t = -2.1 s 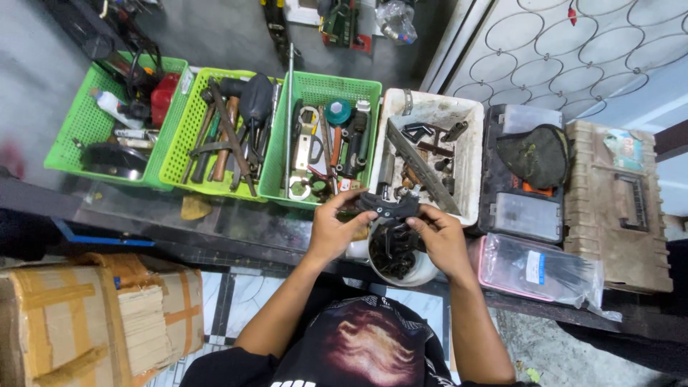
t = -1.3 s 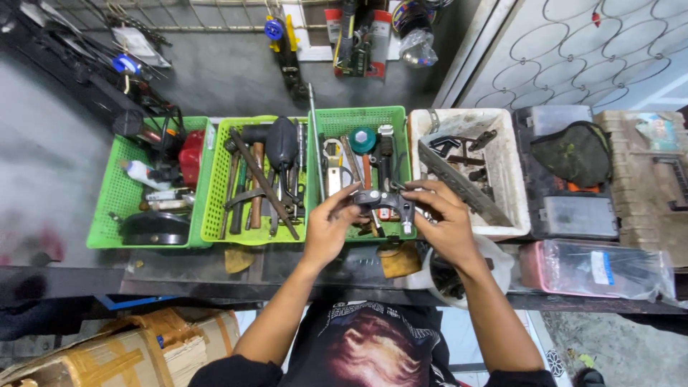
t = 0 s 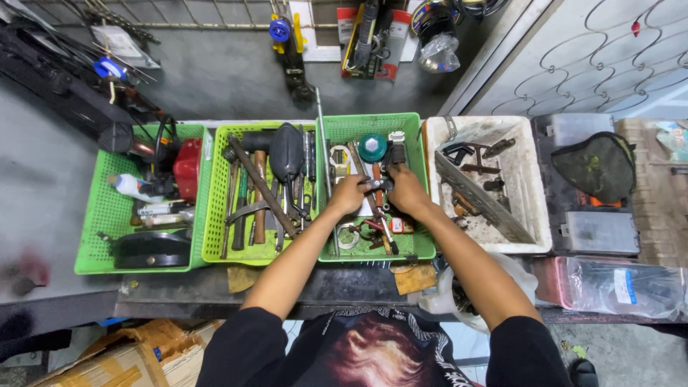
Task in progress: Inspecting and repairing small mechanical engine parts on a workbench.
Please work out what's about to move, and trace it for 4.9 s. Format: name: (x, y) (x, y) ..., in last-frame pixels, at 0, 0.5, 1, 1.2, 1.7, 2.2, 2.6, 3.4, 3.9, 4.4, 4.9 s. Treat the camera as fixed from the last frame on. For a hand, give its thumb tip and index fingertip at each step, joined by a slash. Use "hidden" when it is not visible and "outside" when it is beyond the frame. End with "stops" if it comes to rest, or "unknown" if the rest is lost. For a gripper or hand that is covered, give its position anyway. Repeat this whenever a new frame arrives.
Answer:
dark worn metal brake lever: hidden hidden hidden hidden hidden hidden hidden (496, 278) (515, 284) (483, 243) (458, 236)
left hand: (370, 184)/(369, 181) (375, 191)/(369, 180) (371, 195)/(366, 175) (367, 192)/(363, 172) (380, 181)/(376, 163) (427, 215)/(422, 190) (466, 254)/(466, 231) (483, 300)/(477, 285) (495, 282)/(481, 241) (476, 249)/(476, 237) (448, 238)/(448, 222)
right hand: (393, 193)/(390, 164) (390, 190)/(391, 170) (388, 192)/(393, 174) (387, 187)/(391, 166) (404, 184)/(411, 153) (445, 218)/(453, 187) (497, 253)/(502, 237) (510, 292)/(490, 280) (536, 285)/(528, 270) (499, 255)/(500, 238) (479, 251)/(473, 234)

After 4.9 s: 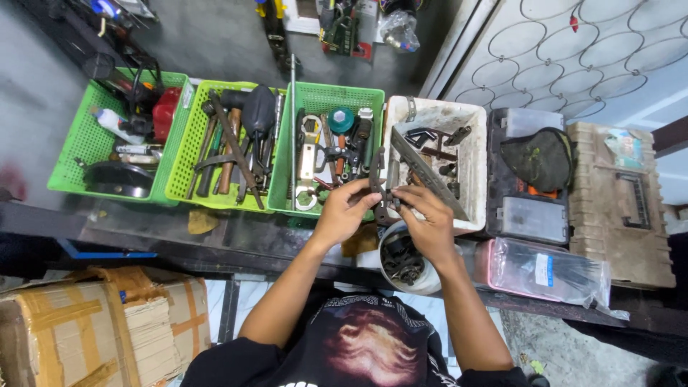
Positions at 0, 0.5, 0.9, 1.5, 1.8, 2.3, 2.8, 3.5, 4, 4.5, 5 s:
dark worn metal brake lever: (380, 189) (349, 159) (322, 122) (321, 130) (315, 132) (310, 132) (307, 133) stops
left hand: (378, 196)/(381, 183) (335, 166)/(338, 155) (314, 127)/(314, 117) (304, 130)/(307, 123) (287, 125)/(296, 112) (286, 131)/(293, 112) (290, 135)/(293, 115) (295, 141)/(294, 124) (319, 152)/(308, 127) (363, 188)/(353, 152) (399, 237)/(397, 209)
right hand: (401, 208)/(396, 191) (356, 184)/(352, 170) (322, 131)/(321, 121) (315, 133)/(317, 127) (312, 135)/(312, 129) (306, 133)/(308, 130) (305, 132)/(304, 123) (312, 127)/(312, 116) (326, 153)/(330, 131) (373, 187)/(381, 164) (422, 237)/(425, 218)

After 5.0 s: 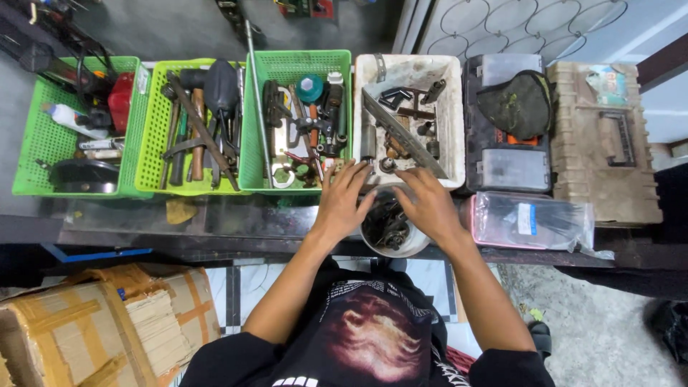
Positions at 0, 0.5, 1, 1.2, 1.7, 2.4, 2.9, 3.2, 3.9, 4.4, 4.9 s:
curved black lever blade: hidden hidden hidden hidden (408, 207) (396, 191) (396, 191) (394, 190) (377, 183) (313, 147) (312, 117)
left hand: (373, 194)/(368, 166) (378, 201)/(373, 177) (378, 201)/(373, 178) (378, 201)/(372, 179) (371, 196)/(377, 182) (399, 218)/(390, 182) (398, 222)/(389, 179) (396, 222)/(388, 179) (380, 219)/(365, 176) (308, 172)/(297, 132) (310, 133)/(309, 102)
right hand: (396, 191)/(397, 171) (402, 222)/(404, 215) (396, 220)/(400, 222) (402, 221)/(405, 224) (402, 215)/(401, 203) (404, 190)/(399, 193) (402, 189)/(399, 190) (400, 188)/(399, 190) (384, 183)/(380, 182) (310, 165)/(315, 146) (313, 118)/(318, 114)

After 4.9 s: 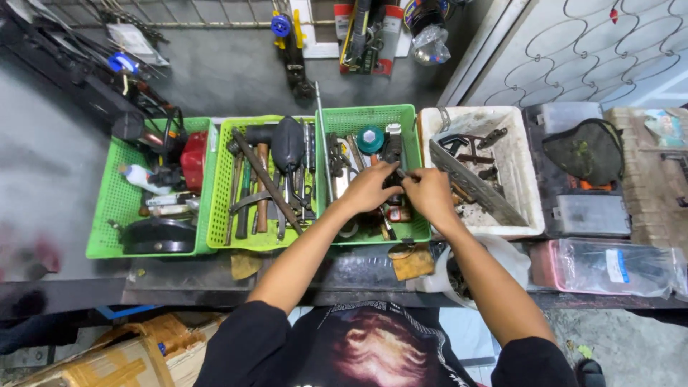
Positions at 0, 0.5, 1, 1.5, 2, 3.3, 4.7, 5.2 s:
curved black lever blade: (398, 175) (402, 165) stops
left hand: (401, 192)/(398, 161) (404, 181)/(405, 149) (396, 178)/(402, 150) (396, 178)/(401, 156) (391, 178)/(392, 152) (453, 242)/(449, 217) (473, 272)/(470, 253) (474, 272)/(470, 252)
right hand: (406, 179)/(408, 173) (407, 171)/(411, 169) (403, 174)/(407, 165) (425, 158)/(420, 152) (405, 174)/(406, 163) (480, 246)/(487, 223) (482, 264)/(482, 260) (481, 265)/(481, 261)

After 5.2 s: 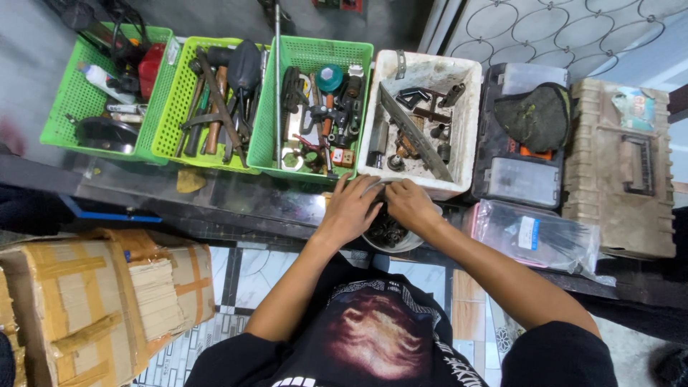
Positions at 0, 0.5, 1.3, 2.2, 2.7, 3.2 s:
glossy black lever with round pivot: hidden hidden (409, 200) (395, 190) (392, 186) (389, 184)
left hand: (379, 205)/(379, 185) (375, 204)/(379, 186) (390, 211)/(392, 196) (382, 214)/(381, 198) stops
right hand: (398, 206)/(401, 204) (404, 206)/(396, 198) (441, 201)/(442, 184) (417, 185)/(429, 157) (412, 179)/(420, 157) (405, 179)/(409, 152)

